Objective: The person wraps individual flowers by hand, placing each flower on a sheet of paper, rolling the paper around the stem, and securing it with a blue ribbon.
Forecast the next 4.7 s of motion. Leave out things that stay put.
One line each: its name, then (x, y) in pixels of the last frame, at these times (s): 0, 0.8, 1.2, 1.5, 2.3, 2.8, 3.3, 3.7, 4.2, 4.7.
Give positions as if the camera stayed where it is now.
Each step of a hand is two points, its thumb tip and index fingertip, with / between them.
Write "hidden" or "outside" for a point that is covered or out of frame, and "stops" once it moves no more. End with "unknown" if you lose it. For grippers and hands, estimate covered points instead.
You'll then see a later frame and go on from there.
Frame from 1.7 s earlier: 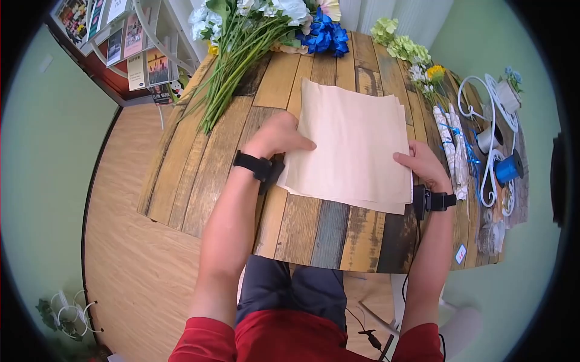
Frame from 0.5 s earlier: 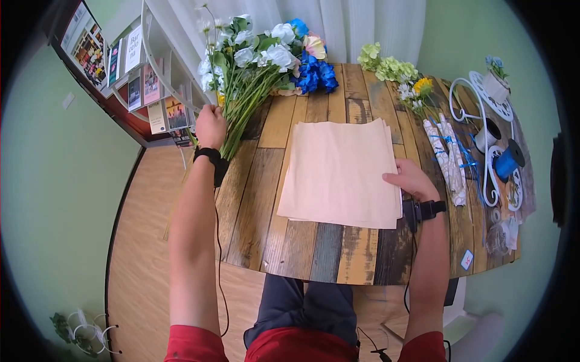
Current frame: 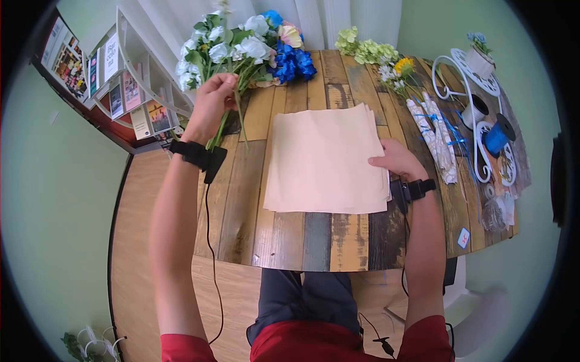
white daisy stem: (228, 50) (364, 121) (351, 112) (346, 111) (341, 107) (345, 94) (370, 82) (380, 71) (424, 74) (396, 89)
patterned wrapping paper sheet: (326, 161) (326, 161) (326, 161) (326, 158) (320, 153) (326, 141) (326, 131) (316, 108) (323, 70) (318, 98)
beige paper sheet: hidden hidden hidden hidden (362, 188) (362, 188) (350, 174) (332, 169) stops
left hand: (233, 78)/(237, 82) (332, 161)/(318, 160) (320, 169)/(310, 174) (319, 168)/(310, 174) (332, 168)/(325, 172) (350, 177)/(349, 181) (288, 123)/(280, 115) (284, 115)/(283, 114) (284, 122)/(305, 110) (280, 120)/(286, 118)
right hand: (370, 161)/(366, 154) (371, 165)/(368, 159) (376, 156)/(384, 152) (370, 148)/(381, 146) (359, 115)/(352, 129) (350, 124)/(347, 133) (359, 114)/(355, 117) (368, 108)/(364, 105) (385, 84)/(377, 81) (357, 97)/(351, 91)

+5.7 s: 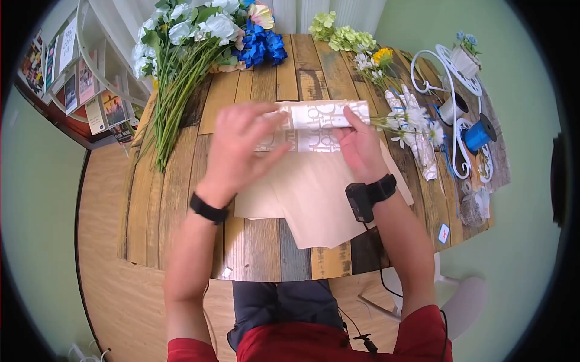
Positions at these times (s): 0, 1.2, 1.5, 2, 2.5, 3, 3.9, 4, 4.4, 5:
white daisy stem: (375, 121) (383, 131) (381, 122) (369, 136) (366, 130) (397, 126) (426, 126) stops
patterned wrapping paper sheet: (304, 127) (310, 119) (308, 117) (296, 120) (299, 127) (313, 120) (342, 110) (347, 110) (345, 113) (351, 122)
left hand: (271, 134)/(274, 113) (285, 158)/(287, 154) (282, 160)/(283, 154) (306, 162)/(314, 145) (301, 155)/(300, 145) (297, 155)/(291, 146) (292, 149)/(291, 137) (287, 145)/(285, 135) (285, 139)/(278, 139) (287, 146)/(285, 139)
right hand: (350, 108)/(345, 102) (361, 115)/(353, 114) (363, 113)/(353, 105) (348, 120)/(334, 110) (333, 133)/(328, 130) (372, 114)/(362, 115) (383, 111)/(371, 105) (386, 109)/(376, 107) (388, 113)/(381, 111) (392, 109)/(384, 99)

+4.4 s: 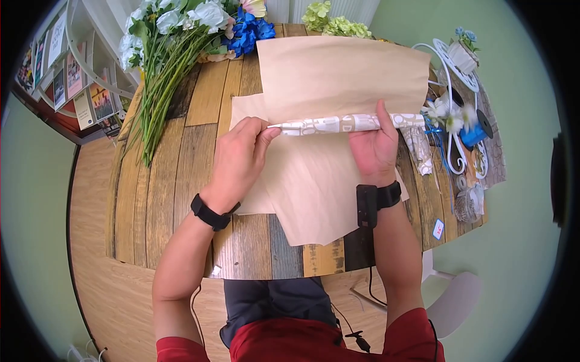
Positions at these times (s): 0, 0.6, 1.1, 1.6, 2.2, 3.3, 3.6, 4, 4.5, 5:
white daisy stem: (429, 118) (429, 121) (431, 115) (434, 88) (438, 64) (442, 62) (444, 62) (436, 57) (439, 56) (421, 56)
patterned wrapping paper sheet: (340, 104) (345, 113) (351, 120) (351, 103) (353, 82) (353, 85) (358, 86) (350, 89) (349, 86) (341, 92)
left hand: (275, 130)/(268, 130) (278, 138)/(275, 130) (274, 139)/(272, 146) (265, 135)/(269, 147) (264, 123)/(267, 131) (261, 123)/(263, 139) (268, 126)/(268, 128) (266, 128)/(267, 131) (258, 122)/(261, 141) (267, 132)/(270, 97)
right hand: (384, 105)/(378, 102) (388, 101)/(380, 90) (391, 101)/(381, 89) (400, 80)/(388, 70) (402, 49)/(388, 44) (406, 50)/(392, 45) (412, 52)/(394, 46) (403, 52)/(386, 45) (405, 50)/(386, 43) (384, 50)/(363, 46)

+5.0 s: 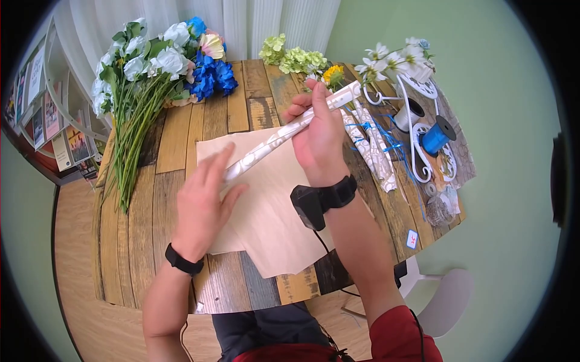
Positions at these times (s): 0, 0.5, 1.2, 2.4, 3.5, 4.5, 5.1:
white daisy stem: (365, 82) (367, 64) (466, 66) (460, 58) (386, 34) (411, 42) (402, 47)
patterned wrapping paper sheet: (290, 131) (281, 133) (430, 115) (444, 118) (334, 137) (342, 135) (327, 133)
blue ribbon piece: hidden hidden hidden (393, 116) (319, 124) (338, 116) (333, 122)
left hand: (226, 178)/(224, 147) (227, 182)/(248, 189) (361, 125)/(358, 112) (385, 112)/(383, 112) (296, 56)/(284, 58) (280, 129)/(282, 132) (290, 191)/(286, 184)
right hand: (327, 84)/(309, 82) (330, 78)/(307, 69) (448, 76)/(432, 80) (454, 80)/(439, 91) (367, 61)/(362, 76) (389, 64)/(379, 75) (381, 65)/(373, 72)

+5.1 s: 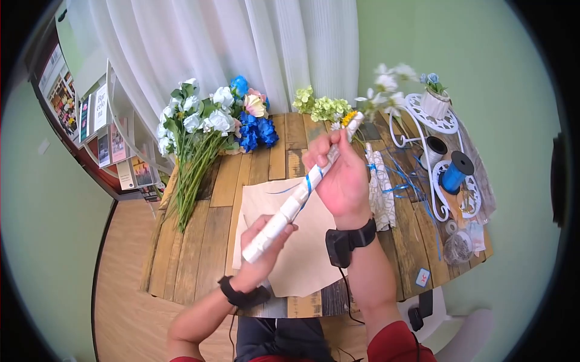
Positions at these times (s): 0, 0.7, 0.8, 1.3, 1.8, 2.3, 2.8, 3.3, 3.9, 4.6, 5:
white daisy stem: (364, 110) (377, 117) (386, 118) (348, 106) (368, 116) (351, 114) (349, 117) (309, 146) (286, 174) (278, 179) (274, 185)
patterned wrapping paper sheet: (304, 189) (319, 164) (296, 178) (293, 200) (295, 189) (285, 208) (287, 202) (275, 217) (267, 219) (259, 229) (260, 235)
blue ribbon piece: (309, 181) (303, 172) (303, 175) (296, 193) (290, 193) (287, 204) (292, 194) (285, 195) (276, 201) (262, 208) (263, 219)
left hand: (289, 226)/(289, 221) (296, 178)/(296, 163) (305, 206)/(302, 192) (264, 187)/(265, 179) (283, 206)/(284, 203) (273, 194)/(271, 198) (269, 188)/(264, 190) (267, 194)/(269, 196) (250, 192)/(254, 195) (250, 199)/(252, 201) (257, 210)/(254, 211)
right hand: (350, 130)/(337, 140) (336, 139)/(319, 153) (348, 137)/(330, 147) (333, 135)/(322, 152) (331, 148)/(314, 163) (334, 149)/(318, 172) (334, 134)/(325, 158) (293, 162)/(292, 175) (290, 182)/(286, 188) (268, 210)/(271, 209) (264, 208)/(266, 212)

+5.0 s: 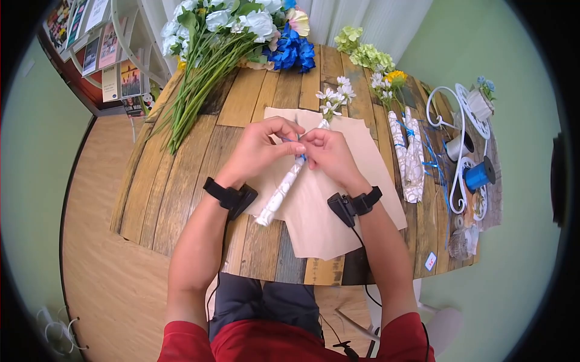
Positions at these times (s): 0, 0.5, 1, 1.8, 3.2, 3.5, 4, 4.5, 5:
white daisy stem: (328, 116) (316, 119) (307, 109) (302, 106) (303, 108) (313, 106) (325, 56) (355, 47) (408, 94)
patterned wrapping paper sheet: (292, 175) (286, 184) (295, 179) (293, 175) (296, 174) (296, 171) (318, 138) (342, 124) (413, 130)
blue ribbon piece: (301, 155) (293, 164) (299, 157) (297, 159) (297, 158) (298, 156) (316, 126) (344, 111) hidden
left hand: (301, 142)/(294, 141) (294, 145)/(285, 140) (294, 164)/(295, 160) (293, 148)/(291, 146) (280, 156)/(279, 156) (299, 179)/(285, 177) (320, 158)/(317, 165) (331, 191)/(332, 195) (321, 183)/(325, 178)
right hand: (303, 141)/(301, 146) (290, 159)/(290, 161) (299, 149)/(299, 150) (297, 144)/(300, 146) (308, 153)/(313, 157) (306, 149)/(308, 156) (312, 128)/(302, 131) (344, 112)/(332, 112) (409, 135)/(413, 137)

